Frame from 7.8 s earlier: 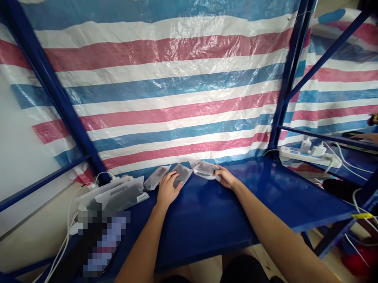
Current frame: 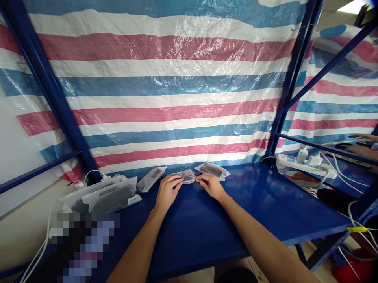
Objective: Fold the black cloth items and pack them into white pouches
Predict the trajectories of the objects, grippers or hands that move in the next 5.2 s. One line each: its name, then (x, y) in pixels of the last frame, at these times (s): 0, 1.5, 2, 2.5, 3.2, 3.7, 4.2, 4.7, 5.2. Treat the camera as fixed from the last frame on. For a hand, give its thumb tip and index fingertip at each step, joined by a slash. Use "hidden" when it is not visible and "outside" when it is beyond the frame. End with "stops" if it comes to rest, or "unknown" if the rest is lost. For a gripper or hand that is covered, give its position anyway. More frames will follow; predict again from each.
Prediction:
frosted pouch with barcode label: (183, 177) (190, 174) (190, 175) (191, 174) (192, 176) (190, 175) (186, 177) (185, 177) (183, 177)
left hand: (181, 181)/(184, 179) (190, 186)/(192, 182) (190, 187)/(192, 186) (190, 188)/(192, 190) (193, 190)/(194, 193) (189, 190)/(194, 188) (185, 186)/(189, 189) stops
right hand: (199, 181)/(195, 178) (195, 188)/(192, 186) (197, 186)/(194, 183) (195, 189)/(190, 187) (204, 177)/(200, 175) (198, 182)/(195, 183) (196, 186)/(191, 185) (203, 178)/(204, 181) (199, 183)/(199, 180)

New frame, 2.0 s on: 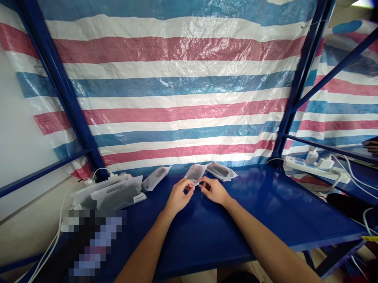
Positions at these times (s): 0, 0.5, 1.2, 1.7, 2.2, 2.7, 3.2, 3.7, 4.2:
frosted pouch with barcode label: (194, 175) (194, 174) (195, 176) (194, 175) (190, 177) (189, 177) (186, 177) (184, 179) (186, 175)
left hand: (194, 187)/(196, 186) (194, 187)/(196, 190) (197, 190)/(198, 193) (193, 189)/(198, 188) (189, 186)/(193, 189) (188, 185)/(191, 188) (188, 187)/(193, 188) (191, 188)/(195, 187) (189, 186)/(192, 180)
right hand: (201, 186)/(198, 183) (199, 189)/(193, 187) (208, 177)/(203, 175) (202, 182)/(198, 183) (200, 186)/(195, 184) (207, 178)/(208, 181) (203, 183)/(203, 180) stops

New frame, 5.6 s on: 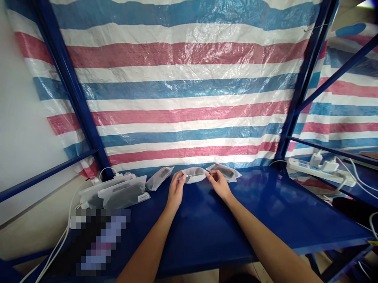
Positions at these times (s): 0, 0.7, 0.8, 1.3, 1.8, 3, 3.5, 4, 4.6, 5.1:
frosted pouch with barcode label: (194, 175) (198, 185) (198, 183) (200, 191) (198, 191) (198, 185) (197, 188) (198, 185) stops
left hand: (184, 176)/(186, 173) (183, 175)/(183, 175) (184, 176)/(182, 174) (190, 178)/(191, 179) (188, 177)/(189, 180) (189, 177)/(189, 175) (189, 177)/(189, 177) (192, 179)/(189, 178) (194, 181)/(190, 176) (193, 185)/(177, 169)
right hand: (206, 173)/(208, 174) (206, 175)/(204, 177) (207, 175)/(205, 175) (205, 179)/(206, 177) (207, 176)/(206, 170) (207, 176)/(204, 178) (206, 175)/(205, 178) (203, 177)/(201, 180) (204, 178)/(203, 180) (203, 184)/(200, 180)

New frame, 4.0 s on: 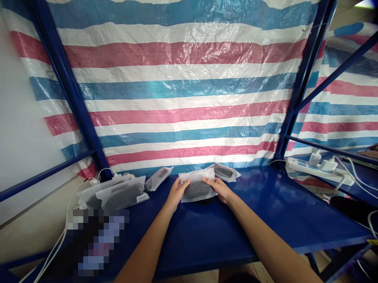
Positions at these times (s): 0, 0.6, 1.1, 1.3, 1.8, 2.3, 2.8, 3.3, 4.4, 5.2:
frosted pouch with barcode label: (197, 185) (198, 185) (197, 184) (197, 183) (197, 180) (197, 179) (197, 178) (196, 176) (191, 172) (188, 182)
folded black cloth: hidden (201, 200) (200, 200) (200, 200) (199, 201) (199, 200) (199, 201) (198, 201) (202, 208) (202, 208)
left hand: (191, 179)/(189, 178) (194, 180)/(189, 176) (193, 185)/(176, 169) (193, 186)/(175, 169) (193, 181)/(179, 166) (193, 182)/(191, 179) (194, 182)/(191, 178) (192, 182)/(190, 178) (187, 180)/(176, 170) (187, 188)/(185, 189)
right hand: (203, 177)/(201, 180) (203, 178)/(202, 180) (202, 184)/(199, 180) (202, 185)/(199, 181) (202, 181)/(201, 178) (202, 184)/(199, 181) (202, 182)/(200, 178) (203, 184)/(202, 182) (207, 176)/(208, 179) (216, 172)/(214, 169)

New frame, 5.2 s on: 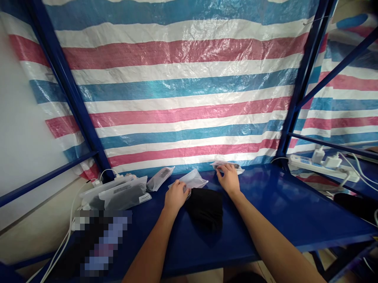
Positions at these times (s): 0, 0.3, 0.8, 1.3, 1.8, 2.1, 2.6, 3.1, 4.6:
frosted ROCKBROS pouch with dark contents: (227, 167) (224, 170) (212, 172) (209, 171) (209, 171) (208, 170) (171, 167) (148, 197) (148, 197)
frosted pouch with barcode label: (190, 182) (187, 183) (177, 191) stops
folded black cloth: (205, 208) (205, 208) (205, 208) (205, 208) (205, 208) (205, 208) (205, 208) (205, 208) (223, 194)
left hand: (188, 188)/(187, 189) (187, 189)/(195, 183) (185, 186)/(184, 184) (189, 187)/(189, 179) (189, 186)/(189, 178) (189, 186)/(189, 178) (189, 186)/(190, 182) stops
right hand: (217, 171)/(216, 169) (224, 176)/(223, 166) (218, 175)/(217, 169) (217, 179)/(211, 170) (216, 177)/(211, 174) (216, 171)/(213, 170) (178, 165)/(178, 167) (165, 172)/(165, 170) (237, 190)/(236, 188)

